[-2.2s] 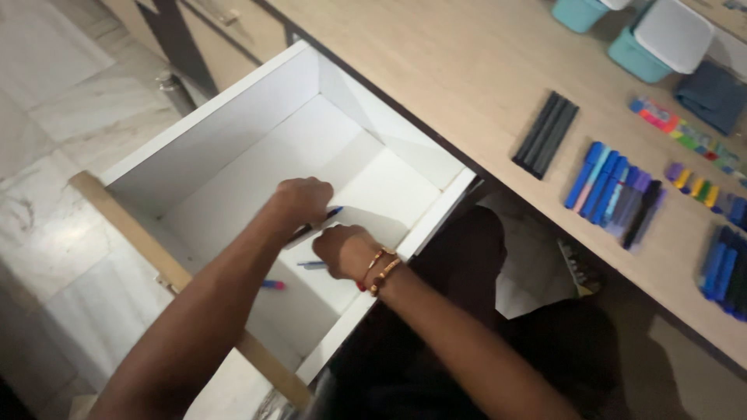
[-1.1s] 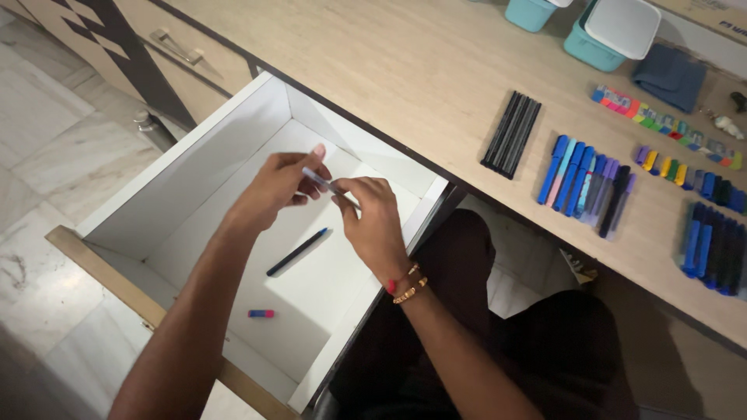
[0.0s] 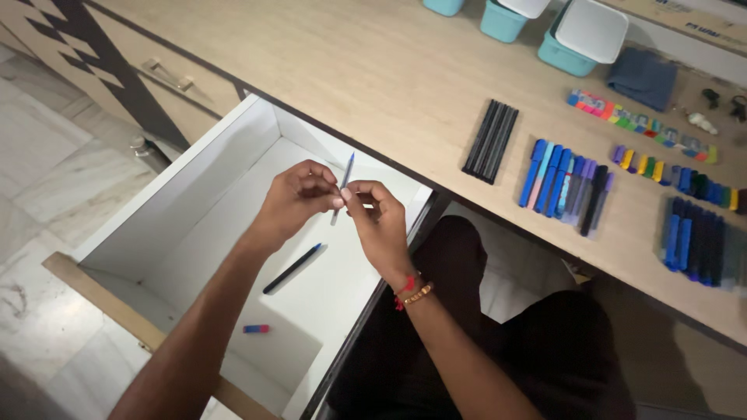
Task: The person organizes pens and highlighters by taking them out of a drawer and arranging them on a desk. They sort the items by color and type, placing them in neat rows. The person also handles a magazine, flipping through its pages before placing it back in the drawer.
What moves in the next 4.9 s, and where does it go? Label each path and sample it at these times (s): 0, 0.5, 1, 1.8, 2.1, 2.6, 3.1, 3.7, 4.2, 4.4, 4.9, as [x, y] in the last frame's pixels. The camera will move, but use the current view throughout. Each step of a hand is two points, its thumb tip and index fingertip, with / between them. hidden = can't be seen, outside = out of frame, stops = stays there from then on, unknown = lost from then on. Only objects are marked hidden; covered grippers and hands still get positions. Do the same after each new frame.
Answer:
translucent grey pen with blue tip: [343, 189] [397, 158] [507, 147] [668, 208] [661, 213] [662, 211] hidden hidden hidden hidden [657, 223]
left hand: [337, 198]/[331, 185] [361, 150]/[358, 146] [485, 123]/[479, 120] [486, 91]/[472, 82] [484, 90]/[470, 85] [484, 91]/[472, 89] [480, 91]/[469, 88] [480, 91]/[471, 88] [481, 91]/[472, 89] [475, 93]/[465, 92] [436, 131]/[431, 111]
right hand: [346, 194]/[344, 191] [397, 166]/[395, 160] [502, 162]/[514, 151] [666, 208]/[673, 209] [661, 216]/[667, 217] [648, 212]/[657, 205] [644, 213]/[661, 209] [656, 220]/[669, 204] [644, 216]/[663, 202] [624, 198]/[645, 187] [501, 159]/[513, 145]

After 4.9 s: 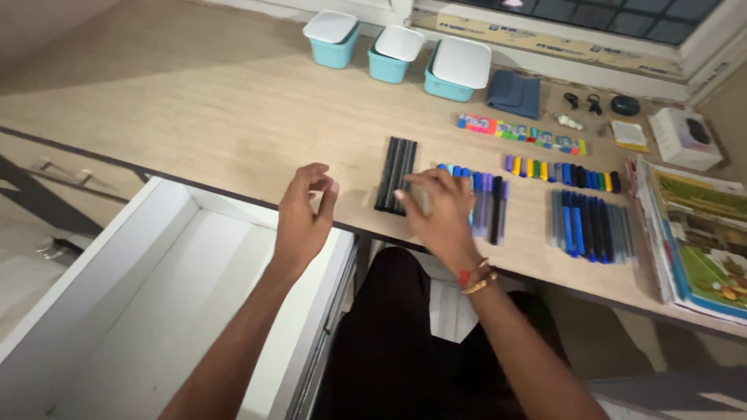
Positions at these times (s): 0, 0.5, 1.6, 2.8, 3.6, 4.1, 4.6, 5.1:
black pen with blue tip: [233, 344] [233, 344] [222, 345] [267, 257] [452, 183] [546, 211] [547, 217] [555, 219]
left hand: [333, 185]/[324, 168] [257, 260]/[261, 228] [232, 335]/[233, 319] [243, 247]/[249, 245] [333, 201]/[333, 192] [369, 150]/[359, 142] stops
right hand: [401, 196]/[408, 181] [258, 259]/[254, 242] [248, 313]/[251, 296] [263, 259]/[270, 235] [446, 188]/[464, 171] [542, 199]/[558, 186] [540, 211]/[552, 199] [550, 210]/[559, 195]

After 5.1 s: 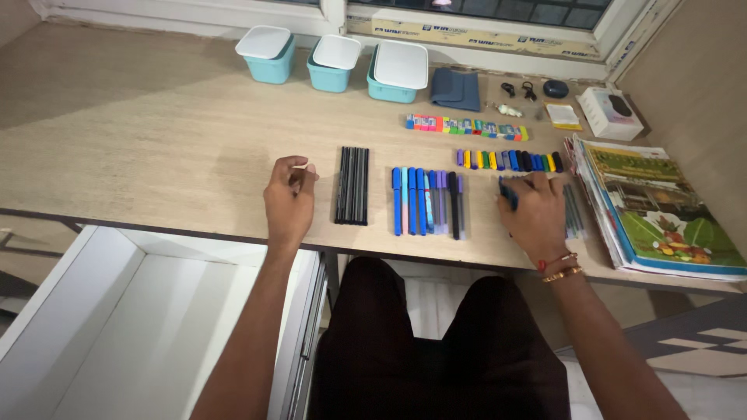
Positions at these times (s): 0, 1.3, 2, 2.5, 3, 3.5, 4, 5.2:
small pink and blue eraser: outside outside outside outside outside outside hidden [254, 241]
left hand: [311, 169]/[306, 162] [262, 199]/[273, 192] [216, 354]/[210, 350] [187, 410]/[171, 387] outside outside [214, 353]/[202, 349] [190, 311]/[173, 299]
right hand: [500, 199]/[506, 183] [374, 209]/[374, 190] [240, 324]/[230, 304] [195, 372]/[190, 328] [194, 379]/[202, 346] [197, 371]/[206, 339] [220, 343]/[173, 328] [256, 241]/[254, 225]

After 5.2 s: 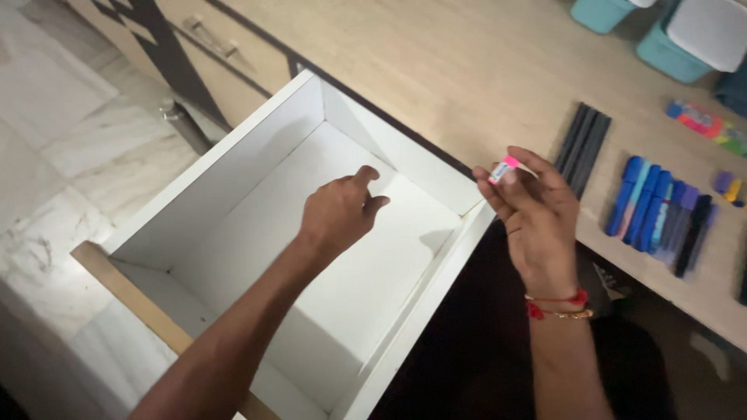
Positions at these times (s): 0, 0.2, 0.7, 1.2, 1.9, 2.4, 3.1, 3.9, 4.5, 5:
small pink and blue eraser: [503, 170] [513, 174] [576, 175] [669, 173] [727, 140] [704, 90] [678, 99] [680, 97] [682, 97] [676, 102]
left hand: [384, 200]/[372, 179] [393, 194]/[385, 178] [513, 176]/[508, 149] [613, 127]/[613, 112] [607, 116]/[601, 103] [611, 112]/[597, 108] [617, 109]/[600, 109] [610, 112]/[594, 114] [615, 110]/[599, 110] [617, 109]/[596, 108]
right hand: [509, 173]/[509, 152] [510, 188]/[517, 158] [576, 190]/[581, 163] [673, 187]/[678, 161] [722, 154]/[740, 126] [693, 98]/[711, 77] [668, 108]/[681, 89] [667, 105]/[678, 91] [672, 104]/[684, 92] [670, 102]/[705, 68]

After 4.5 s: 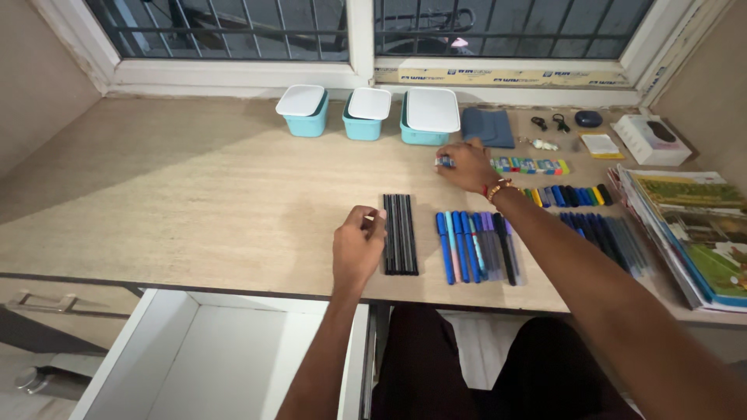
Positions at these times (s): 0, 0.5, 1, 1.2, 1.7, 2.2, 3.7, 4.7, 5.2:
white drawer with wooden front: [228, 376] [228, 376] [228, 376] [228, 376] [228, 376] [228, 376] outside [239, 403] [247, 379]
left hand: [382, 213]/[377, 215] [382, 213]/[374, 215] [359, 220]/[354, 214] [346, 247]/[334, 233] [280, 337]/[249, 309] outside outside [227, 323]/[188, 301] [229, 293]/[213, 275]
right hand: [437, 171]/[439, 159] [431, 174]/[434, 145] [389, 245]/[388, 203] [372, 279]/[368, 231] [291, 360]/[283, 304] outside outside outside/[224, 398] [246, 378]/[272, 309]

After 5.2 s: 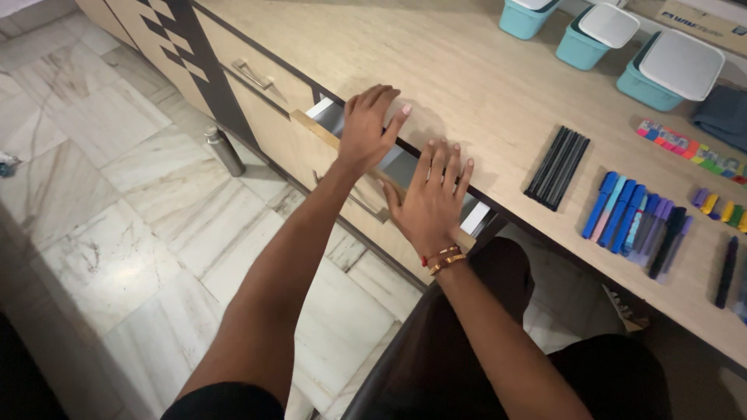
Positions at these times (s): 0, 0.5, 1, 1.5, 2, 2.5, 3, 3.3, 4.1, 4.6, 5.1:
left hand: [405, 110]/[397, 91] [409, 96]/[398, 108] [405, 113]/[401, 108] [404, 110]/[401, 105] [405, 109]/[401, 103] [403, 123]/[400, 102] [401, 126]/[400, 98] [400, 124]/[397, 98] [404, 121]/[402, 98] [526, 109]/[528, 96] [562, 120]/[563, 108]
right hand: [384, 181]/[432, 141] [386, 171]/[430, 144] [401, 168]/[428, 157] [420, 154]/[426, 154] [428, 150]/[426, 147] [410, 155]/[429, 153] [411, 142]/[418, 132] [401, 147]/[413, 119] [438, 147]/[449, 123] [562, 159]/[571, 139] [719, 207]/outside

